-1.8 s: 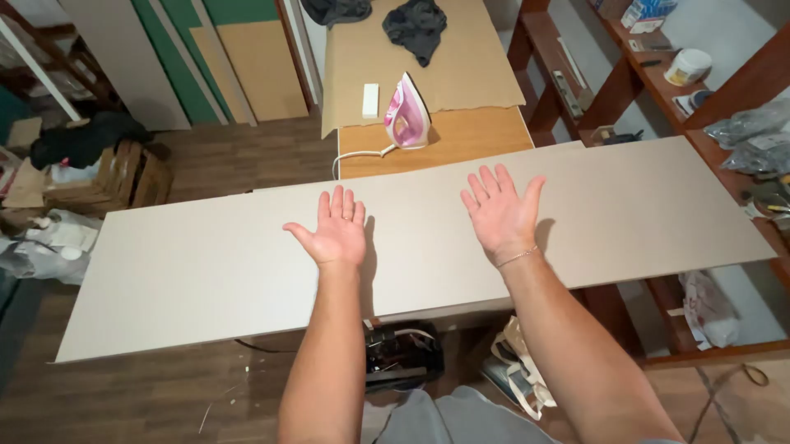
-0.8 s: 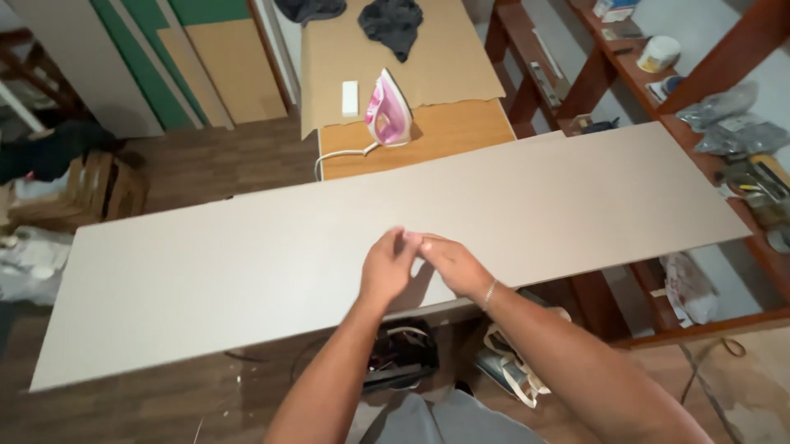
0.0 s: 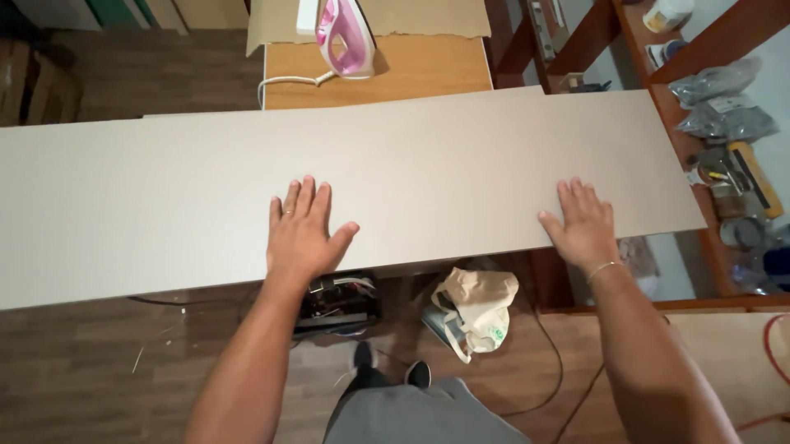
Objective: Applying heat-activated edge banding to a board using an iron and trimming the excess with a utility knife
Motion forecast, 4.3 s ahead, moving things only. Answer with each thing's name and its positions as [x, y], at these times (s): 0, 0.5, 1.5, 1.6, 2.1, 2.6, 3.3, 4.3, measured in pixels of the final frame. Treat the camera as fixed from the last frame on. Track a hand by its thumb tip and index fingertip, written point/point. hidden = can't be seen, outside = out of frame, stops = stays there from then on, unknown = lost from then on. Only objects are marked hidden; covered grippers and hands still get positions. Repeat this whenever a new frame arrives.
long white board: [333, 197] [343, 209] [372, 190] [375, 196] [347, 207] [344, 212] [336, 199] [263, 192]
left hand: [357, 226]/[324, 187] [363, 231]/[329, 193] [356, 227]/[326, 192] [355, 230]/[324, 206] [265, 267]/[259, 273] [263, 267]/[254, 277] [260, 263]/[238, 288] [405, 375]/[406, 382]
right hand: [541, 215]/[561, 185] [543, 221]/[562, 191] [583, 219]/[584, 182] [594, 217]/[594, 178] [601, 251]/[586, 214] [607, 249]/[592, 215] [605, 246]/[589, 213] [497, 342]/[487, 335]

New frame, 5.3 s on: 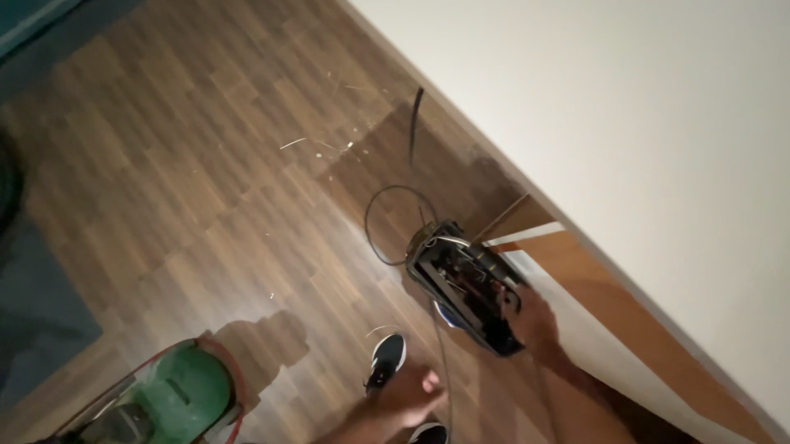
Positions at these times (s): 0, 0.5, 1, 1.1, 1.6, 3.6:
black and yellow tool bag: [469, 286] [466, 290] [385, 352] [364, 351] [360, 330] outside
bucket with blue lid: [446, 314] [446, 314] [446, 314] [446, 314] [473, 292] outside
left hand: [445, 385]/[435, 386] [431, 334]/[442, 294] [381, 372]/[378, 362] [364, 373]/[362, 360] [352, 362]/[350, 349] outside
right hand: [504, 305]/[513, 283] [460, 319]/[463, 297] [518, 295]/[520, 307] [530, 283]/[531, 302] [486, 304]/[481, 317] outside

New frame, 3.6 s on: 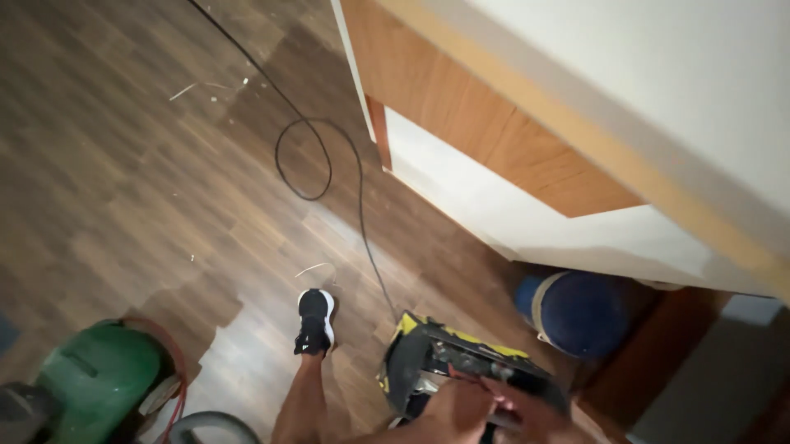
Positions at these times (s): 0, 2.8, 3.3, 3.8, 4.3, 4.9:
black and yellow tool bag: [469, 376] [621, 182] hidden hidden hidden hidden
left hand: [485, 422]/[498, 402] [160, 48]/[160, 74] [40, 57]/[43, 91] outside outside outside
right hand: [503, 421]/[492, 391] [640, 118]/[624, 239] outside outside outside outside

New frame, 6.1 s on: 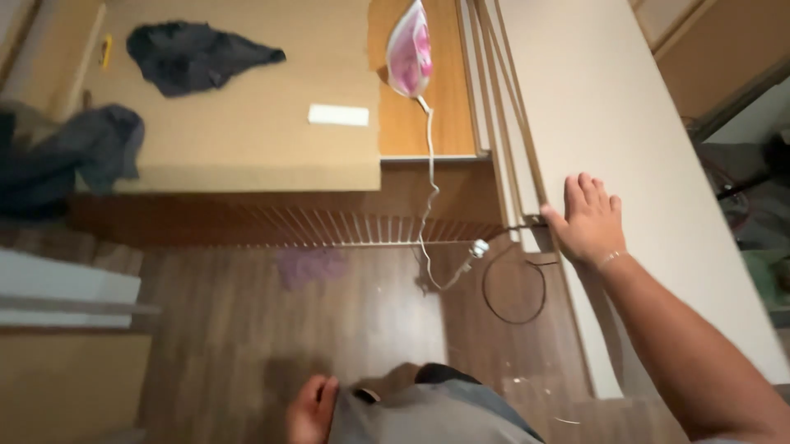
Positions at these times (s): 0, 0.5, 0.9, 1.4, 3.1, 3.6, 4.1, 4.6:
grey cloth: [101, 142] [101, 142] [87, 116] [138, 164] hidden hidden [334, 185] [567, 179]
black and orange utility knife: [86, 99] [86, 99] [86, 99] [119, 104] [332, 124] [366, 198] [384, 434] outside
left hand: [334, 379]/[333, 388] [292, 246]/[290, 254] [125, 116]/[115, 111] [118, 116]/[109, 111] unknown
right hand: [542, 206]/[565, 177] [386, 196]/[390, 178] [310, 158]/[320, 135] [287, 118]/[299, 108] [332, 133]/[349, 119] [352, 200]/[362, 203] [388, 414]/[386, 411] outside

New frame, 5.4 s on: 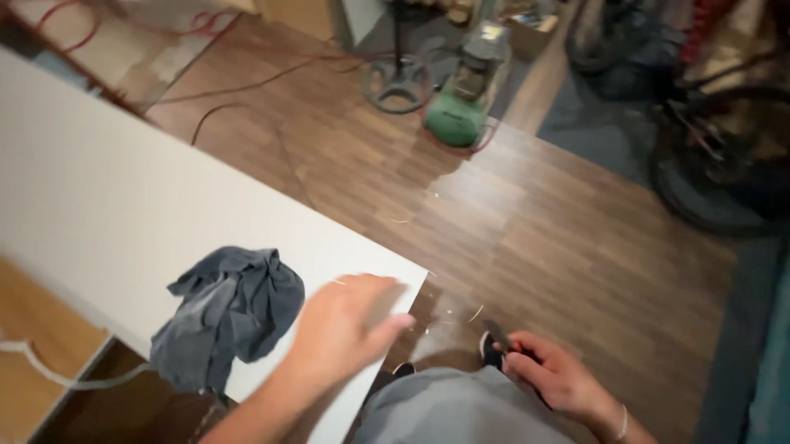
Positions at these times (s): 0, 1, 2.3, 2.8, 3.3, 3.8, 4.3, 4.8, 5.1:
black and orange utility knife: [516, 355] [432, 231] [453, 223] [457, 235] [454, 233] [454, 234] [457, 242] [471, 219] [468, 186]
left hand: [410, 318]/[396, 282] [404, 254]/[408, 254] [416, 306]/[426, 303] [414, 299]/[430, 300] [414, 297]/[431, 299] [415, 296]/[430, 297] [415, 296]/[428, 296] [443, 259]/[445, 258] [476, 267]/[475, 264]
right hand: [510, 357]/[503, 359] [443, 238]/[446, 245] [457, 220]/[454, 236] [461, 234]/[451, 241] [457, 230]/[449, 236] [457, 231]/[449, 240] [464, 239]/[456, 247] [471, 218]/[475, 230] [463, 187]/[470, 198]

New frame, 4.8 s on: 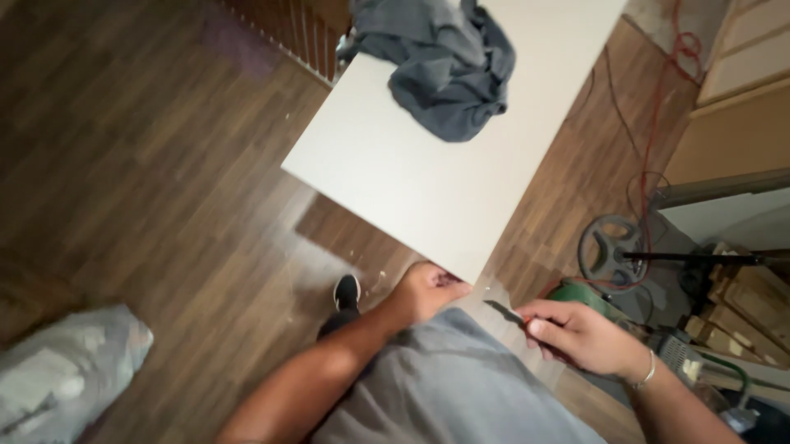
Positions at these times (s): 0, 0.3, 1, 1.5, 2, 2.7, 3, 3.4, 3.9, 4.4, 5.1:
grey cloth: [438, 64] [438, 64] [439, 58] outside hidden hidden hidden hidden hidden hidden hidden
black and orange utility knife: [525, 323] [558, 322] [689, 216] [726, 88] outside outside outside outside outside outside outside
left hand: [470, 287]/[469, 289] [465, 325]/[467, 324] [488, 67]/[437, 20] outside outside outside outside outside outside stops
right hand: [530, 324]/[507, 327] [560, 316]/[540, 324] [694, 218]/[672, 220] [733, 84]/[709, 90] outside outside outside outside outside outside outside

